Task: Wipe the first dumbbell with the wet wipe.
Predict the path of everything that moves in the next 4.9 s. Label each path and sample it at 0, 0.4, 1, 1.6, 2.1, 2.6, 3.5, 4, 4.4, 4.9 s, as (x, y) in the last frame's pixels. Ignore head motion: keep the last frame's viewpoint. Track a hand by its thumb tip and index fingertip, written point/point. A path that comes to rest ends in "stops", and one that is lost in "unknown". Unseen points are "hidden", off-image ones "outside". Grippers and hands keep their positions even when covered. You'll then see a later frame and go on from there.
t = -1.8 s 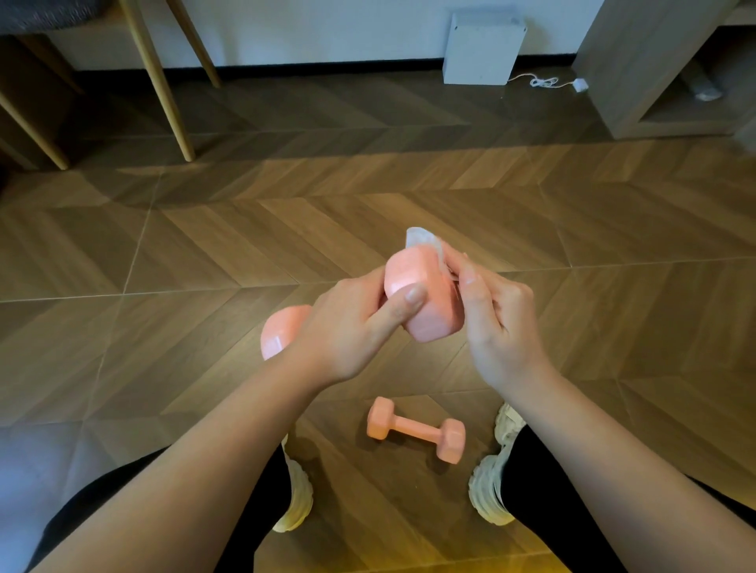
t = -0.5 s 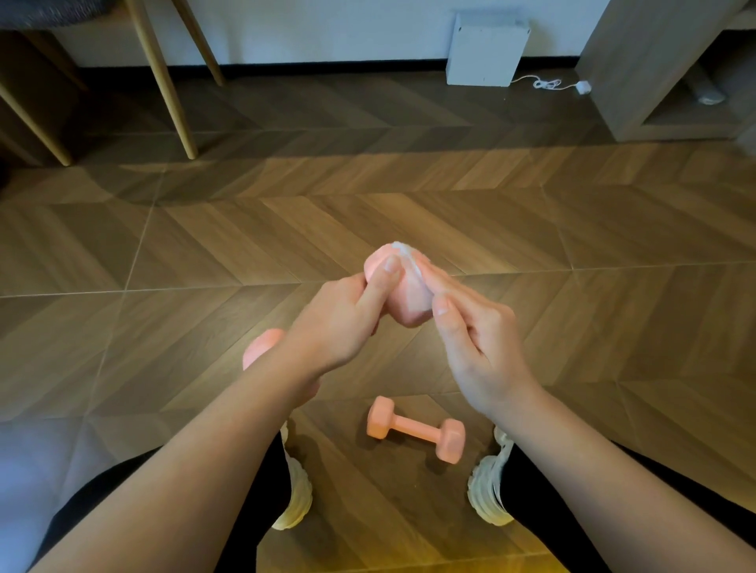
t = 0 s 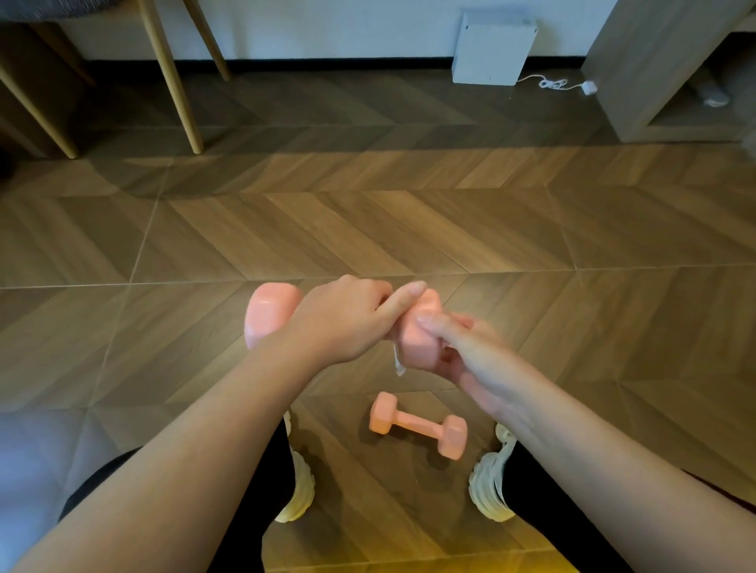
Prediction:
pink dumbbell: (345, 323) (367, 265) (307, 261) (313, 248) (314, 253) (319, 252) (315, 244) (306, 240) (322, 245) (317, 236)
white wet wipe: (399, 365) (395, 332) (386, 269) (401, 296) (394, 293) (384, 307) (390, 300) (397, 287) (417, 291) (413, 292)
left hand: (422, 282)/(387, 323) (395, 242)/(394, 302) (310, 209)/(298, 235) (319, 201)/(299, 231) (322, 208)/(302, 238) (324, 207)/(304, 236) (323, 198)/(301, 230) (311, 194)/(293, 225) (335, 200)/(313, 228) (318, 173)/(313, 207)
right hand: (406, 326)/(404, 318) (433, 279)/(427, 277) (371, 304)/(373, 263) (382, 297)/(368, 277) (374, 276)/(367, 277) (373, 314)/(367, 281) (372, 305)/(372, 268) (388, 291)/(368, 265) (402, 262)/(370, 271) (393, 272)/(374, 264)

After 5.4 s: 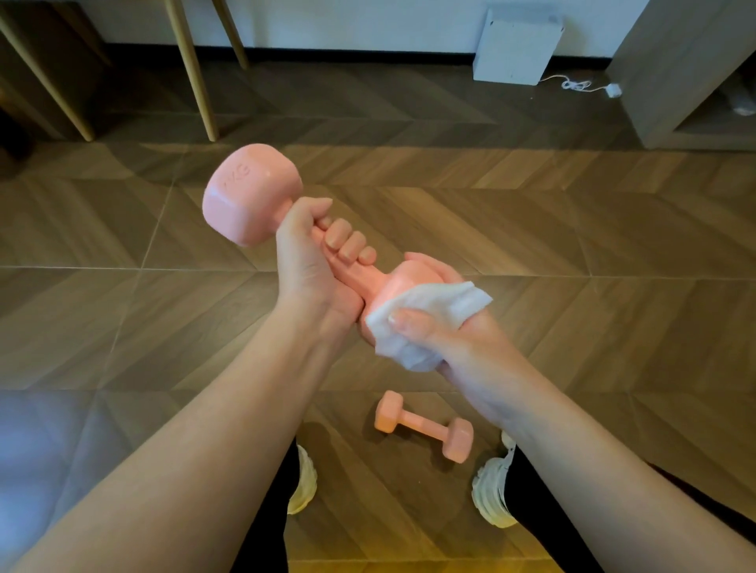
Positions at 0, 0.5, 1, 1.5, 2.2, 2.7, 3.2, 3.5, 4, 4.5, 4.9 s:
white wet wipe: (423, 321) (419, 313) (425, 299) (438, 285) (451, 274) (448, 276) (429, 287) (428, 303) (447, 299) (443, 282) (437, 282)
left hand: (336, 205)/(320, 231) (342, 207)/(326, 230) (349, 210)/(331, 232) (351, 206)/(333, 227) (347, 201)/(332, 223) (351, 203)/(335, 225) (334, 202)/(323, 228) (331, 207)/(320, 231) (328, 202)/(317, 226) (340, 196)/(327, 221) (337, 189)/(331, 214)
right hand: (388, 315)/(379, 298) (385, 304)/(383, 315) (402, 293)/(398, 264) (416, 272)/(396, 277) (436, 260)/(405, 261) (428, 255)/(406, 263) (407, 276)/(389, 274) (394, 317)/(385, 276) (417, 305)/(396, 267) (419, 267)/(394, 275) (420, 274)/(409, 257)

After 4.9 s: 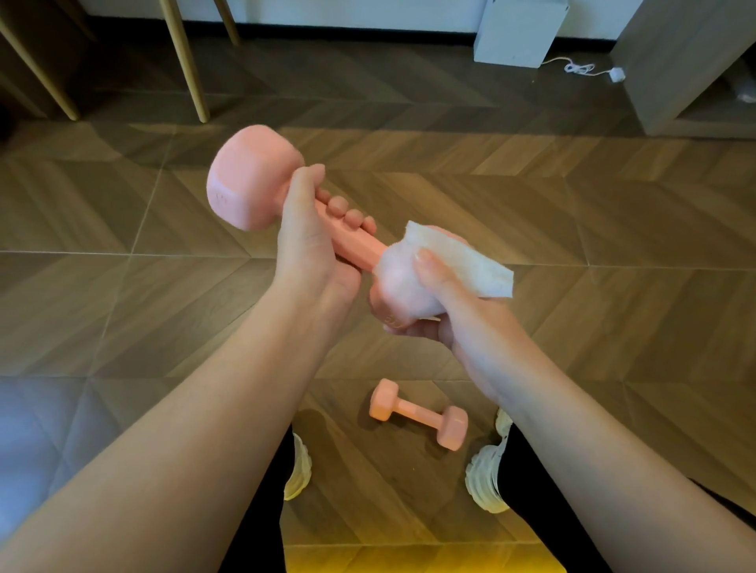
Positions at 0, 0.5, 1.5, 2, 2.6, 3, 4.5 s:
white wet wipe: (435, 269) (432, 266) (405, 291) (409, 294) (401, 292) (398, 309) (417, 288)
left hand: (331, 170)/(324, 196) (341, 176)/(325, 205) (319, 169)/(304, 200) (337, 174)/(323, 203) (324, 173)/(310, 204) (331, 176)/(317, 205) (345, 187)/(329, 210)
right hand: (417, 261)/(405, 243) (408, 254)/(390, 263) (422, 268)/(390, 254) (413, 260)/(388, 259) (394, 279)/(391, 247) (391, 301)/(396, 250) (420, 265)/(406, 247)

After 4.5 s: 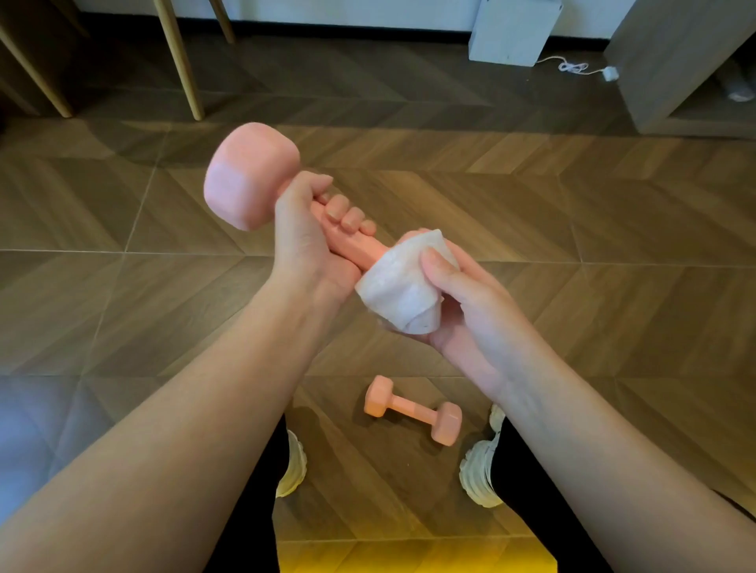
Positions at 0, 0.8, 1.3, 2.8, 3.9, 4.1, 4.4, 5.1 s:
pink dumbbell: (333, 232) (332, 222) (318, 224) (330, 233) (323, 223) (326, 231) (322, 224) (327, 229)
white wet wipe: (408, 282) (406, 280) (397, 279) (395, 297) (410, 287) (398, 296) (401, 286) (396, 299)
left hand: (336, 183)/(320, 205) (328, 158)/(324, 186) (315, 172)/(302, 198) (325, 172)/(318, 196) (318, 165)/(311, 193) (318, 160)/(312, 192) (318, 159)/(309, 192) (323, 157)/(319, 188)
right hand: (410, 259)/(397, 242) (408, 257)/(388, 246) (410, 253)/(386, 236) (403, 278)/(388, 257) (417, 267)/(380, 260) (398, 275)/(383, 251) (415, 258)/(383, 251) (404, 280)/(377, 262)

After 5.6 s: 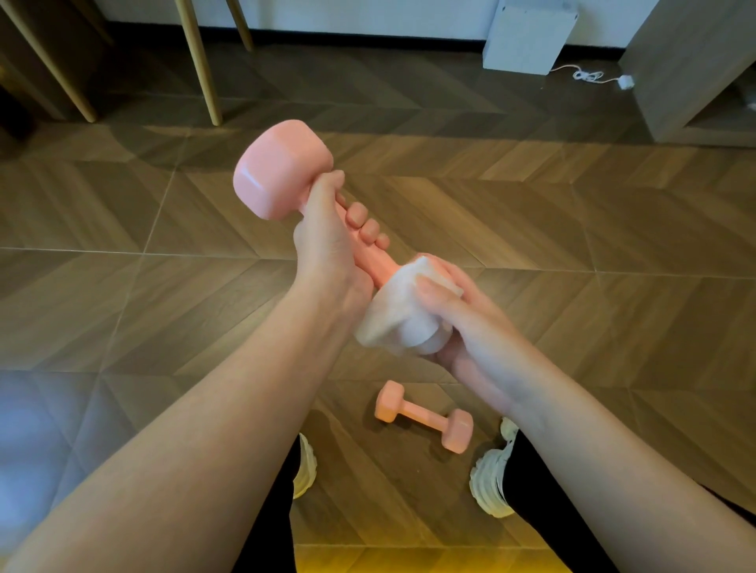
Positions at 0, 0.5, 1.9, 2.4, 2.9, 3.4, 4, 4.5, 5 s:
pink dumbbell: (352, 241) (368, 236) (385, 253) (407, 249) (389, 247) (397, 261) (385, 247) (405, 256) (409, 253)
white wet wipe: (409, 308) (414, 315) (423, 298) (444, 294) (417, 288) (418, 293) (405, 299) (441, 290) (439, 285)
left hand: (350, 176)/(344, 204) (383, 181)/(372, 208) (413, 208)/(388, 229) (441, 207)/(437, 227) (418, 200)/(408, 222) (417, 210)/(414, 233) (405, 191)/(397, 218) (441, 201)/(421, 226) (446, 211)/(427, 219)
right hand: (406, 287)/(401, 264) (413, 290)/(402, 271) (407, 363)/(418, 301) (416, 344)/(443, 313) (409, 339)/(429, 307) (405, 352)/(434, 318) (400, 344)/(420, 283) (392, 352)/(435, 322) (415, 342)/(448, 316)

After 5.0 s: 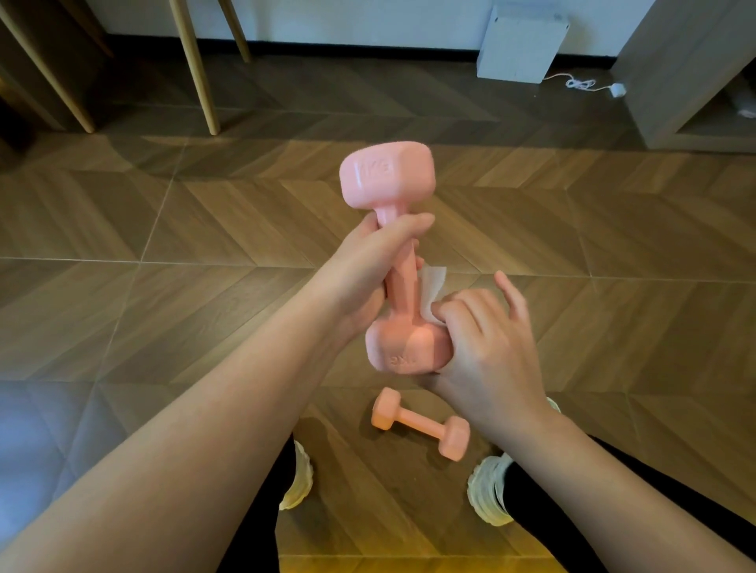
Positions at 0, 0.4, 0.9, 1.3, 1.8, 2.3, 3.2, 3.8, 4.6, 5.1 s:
pink dumbbell: (399, 261) (390, 262) (391, 265) (392, 263) (390, 267) (387, 274) (387, 271) (393, 264) stops
left hand: (435, 220)/(417, 228) (424, 223)/(411, 233) (428, 223)/(411, 234) (434, 222)/(415, 232) (436, 234)/(414, 239) (424, 232)/(409, 244) (423, 220)/(399, 242) (434, 225)/(417, 237) (431, 207)/(409, 238) (437, 213)/(412, 239)
right hand: (407, 349)/(439, 324) (402, 351)/(430, 319) (406, 354)/(430, 317) (413, 355)/(431, 318) (407, 363)/(433, 332) (404, 363)/(434, 338) (389, 377)/(420, 336) (389, 367)/(434, 329) (388, 372)/(425, 332) (415, 348)/(434, 322)

